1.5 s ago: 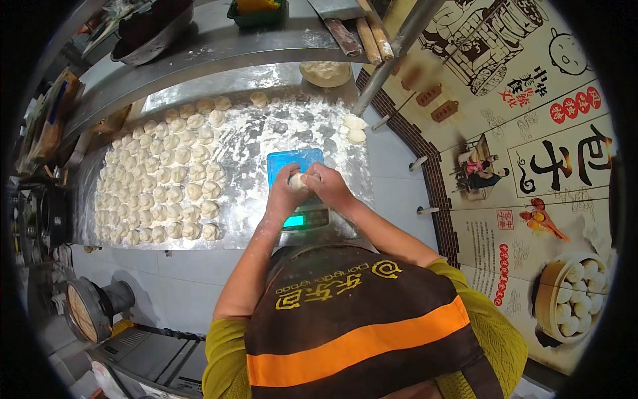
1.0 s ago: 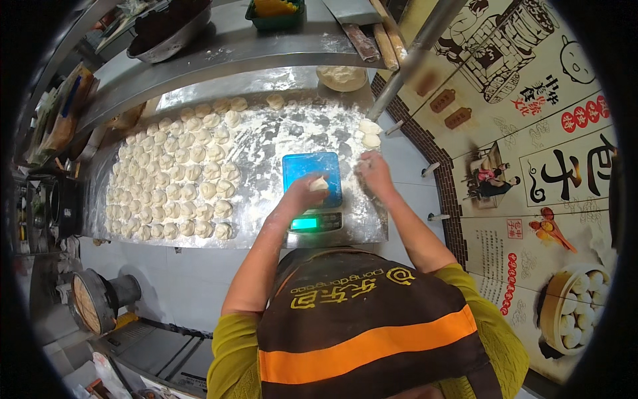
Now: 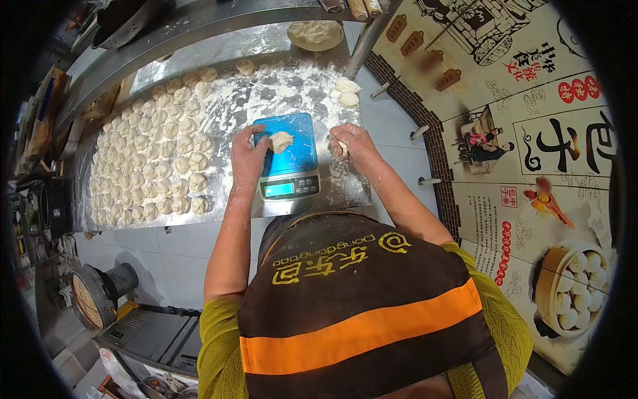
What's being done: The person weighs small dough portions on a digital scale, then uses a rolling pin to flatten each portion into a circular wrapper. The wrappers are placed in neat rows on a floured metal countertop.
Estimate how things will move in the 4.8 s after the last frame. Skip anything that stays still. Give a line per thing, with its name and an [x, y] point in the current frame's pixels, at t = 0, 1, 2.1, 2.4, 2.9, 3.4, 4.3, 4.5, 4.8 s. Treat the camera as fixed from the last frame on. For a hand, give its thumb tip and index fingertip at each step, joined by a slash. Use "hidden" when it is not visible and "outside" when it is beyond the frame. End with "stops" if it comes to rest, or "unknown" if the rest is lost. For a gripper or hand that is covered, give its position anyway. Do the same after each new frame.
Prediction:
dough portion: [281, 142] [206, 117] [204, 122] stops
dough portion: [349, 100] [349, 100] [287, 144] [287, 141] [287, 141] [294, 138] [225, 108] [212, 103] [212, 103]
dough portion: [347, 86] [347, 86] [347, 86] [347, 86] [347, 86] [347, 86] [347, 86] [345, 91] [321, 101]
small dough scrap: [343, 148] [352, 162] hidden hidden hidden hidden [355, 116] stops
left hand: [264, 138]/[260, 129] [210, 120]/[203, 113] [226, 157]/[217, 143] [236, 157]/[230, 145] [267, 144]/[264, 133] [295, 145]/[290, 133] [215, 112]/[213, 103] [215, 113]/[205, 96] [224, 147]/[217, 135]
right hand: [335, 132]/[331, 133] [346, 147]/[342, 146] [297, 149]/[298, 137] [333, 122]/[328, 119] [331, 140]/[326, 141] [331, 142]/[334, 149] [350, 117]/[356, 112] [351, 104]/[359, 93] [328, 109]/[332, 103]

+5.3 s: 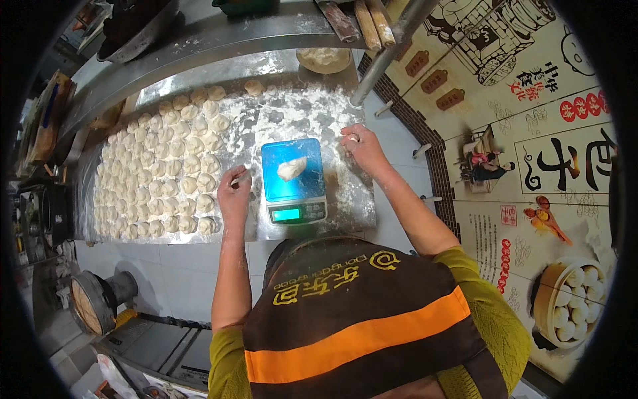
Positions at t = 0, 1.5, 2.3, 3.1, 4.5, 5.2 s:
dough portion: [292, 169] [295, 167] [298, 167] [289, 170] [277, 149] [239, 108]
small dough scrap: [353, 139] hidden [334, 149] [340, 169] [346, 178] [346, 185]
left hand: [247, 178]/[242, 168] [301, 176]/[296, 166] [307, 173]/[301, 165] [256, 178]/[247, 167] [278, 152]/[275, 147] [235, 110]/[233, 107]
right hand: [344, 141]/[341, 133] [304, 156]/[305, 163] [335, 141]/[334, 141] [334, 154]/[329, 157] [336, 162]/[333, 163] [341, 170]/[338, 169]

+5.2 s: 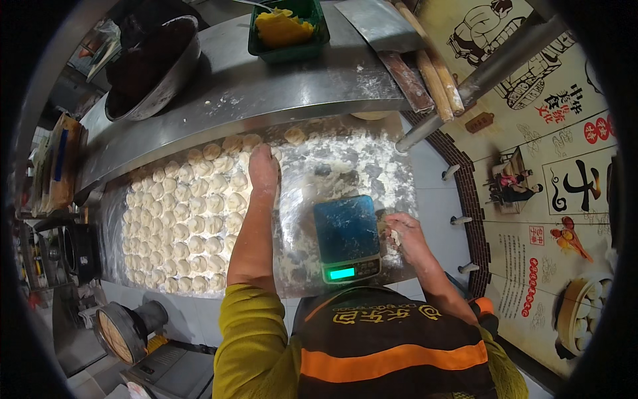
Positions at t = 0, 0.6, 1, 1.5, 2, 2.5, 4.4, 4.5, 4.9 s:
dough portion: [294, 135] [294, 135] [294, 135] [294, 135] [294, 135] [307, 144] [347, 229] stops
small dough scrap: [395, 236] [383, 227] [389, 231] [393, 238] [389, 239] [404, 245] [358, 236] [358, 237] [365, 239]
left hand: [271, 157]/[270, 153] [283, 161]/[279, 154] [283, 144]/[276, 148] [281, 145]/[275, 136] [287, 129]/[274, 122] [310, 138]/[297, 126] [355, 243]/[352, 232] [354, 244]/[350, 233] [332, 242]/[328, 239]
right hand: [390, 221]/[386, 220] [379, 215]/[374, 211] [384, 218]/[379, 215] [389, 225]/[386, 223] [385, 226]/[381, 223] [401, 230]/[397, 230] [359, 235]/[349, 234] [358, 236]/[348, 236] [367, 236]/[356, 234]

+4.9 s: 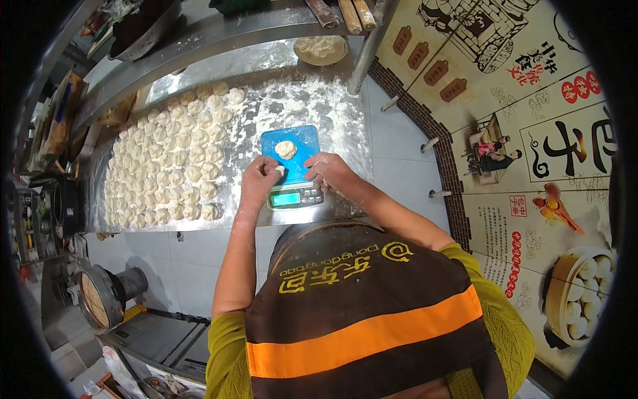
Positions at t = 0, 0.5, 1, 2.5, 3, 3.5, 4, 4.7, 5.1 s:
small dough scrap: [311, 168] [320, 171] [329, 174] hidden hidden hidden [339, 165] [338, 164] [316, 175]
left hand: [279, 170]/[276, 168] [285, 153]/[285, 146] [280, 150]/[281, 145] [282, 182]/[283, 179] [210, 105]/[208, 102] [220, 102]/[215, 107] [219, 105]/[215, 107] [234, 125]/[235, 122] [308, 183]/[302, 168]
right hand: [314, 166]/[306, 167] [322, 164]/[317, 164] [319, 159]/[314, 157] [291, 179]/[289, 171] [317, 145]/[319, 148] [331, 155]/[330, 157] [333, 150]/[332, 154] [332, 151]/[326, 151] [309, 159]/[300, 160]

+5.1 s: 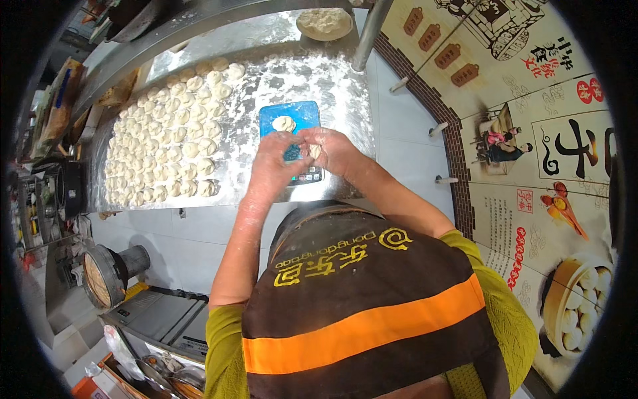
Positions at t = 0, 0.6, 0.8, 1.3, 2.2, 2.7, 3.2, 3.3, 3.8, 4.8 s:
dough portion: [284, 124] [284, 124] [284, 124] [284, 124] [284, 124] [284, 124] [284, 124] [284, 124] [284, 117] [232, 97]
small dough scrap: [314, 152] [322, 161] [310, 159] [267, 159] hidden hidden hidden hidden [343, 53] [343, 53]
left hand: [306, 160]/[299, 144] [324, 167]/[318, 161] [316, 164]/[308, 155] [275, 165]/[274, 158] [274, 131]/[272, 112] [249, 175]/[249, 171] [252, 173]/[249, 166] [262, 161]/[259, 149] [291, 124]/[290, 114] [285, 147]/[278, 134]
right hand: [308, 135]/[299, 136] [322, 152]/[311, 145] [312, 158]/[309, 148] [278, 161]/[277, 155] [299, 116]/[299, 112] [354, 64]/[354, 62] [340, 54]/[343, 53] [329, 66]/[332, 67] [347, 155]/[346, 149] [316, 144]/[330, 137]

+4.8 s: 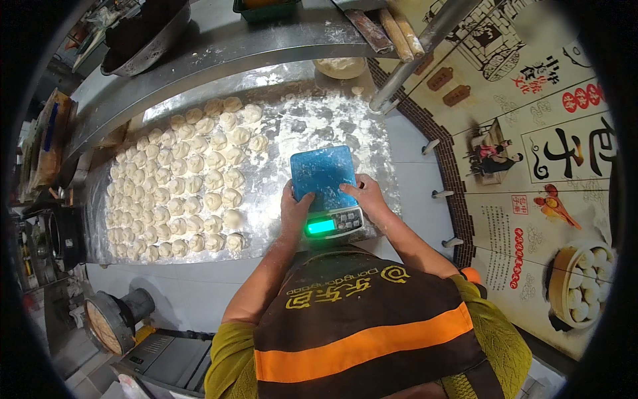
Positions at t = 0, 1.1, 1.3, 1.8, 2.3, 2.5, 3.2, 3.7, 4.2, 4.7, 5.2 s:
blue digital scale: [326, 192] [338, 176] [410, 104] hidden hidden hidden hidden hidden hidden hidden hidden
metal cleaver: [359, 10] [359, 10] [359, 10] [359, 10] [359, 10] [359, 10] outside [372, 190] [356, 183] [412, 225] [398, 226]
left hand: [311, 193]/[300, 179] [285, 132]/[271, 103] [237, 118]/[242, 102] [281, 188]/[285, 182] [260, 221]/[263, 220] [255, 234]/[256, 231] [256, 268]/[257, 263] [253, 239]/[255, 236] [240, 253]/[243, 251] [240, 251]/[243, 248] [241, 247]/[244, 245]
right hand: [341, 187]/[350, 177] [356, 177]/[374, 140] [469, 110]/[470, 71] unknown

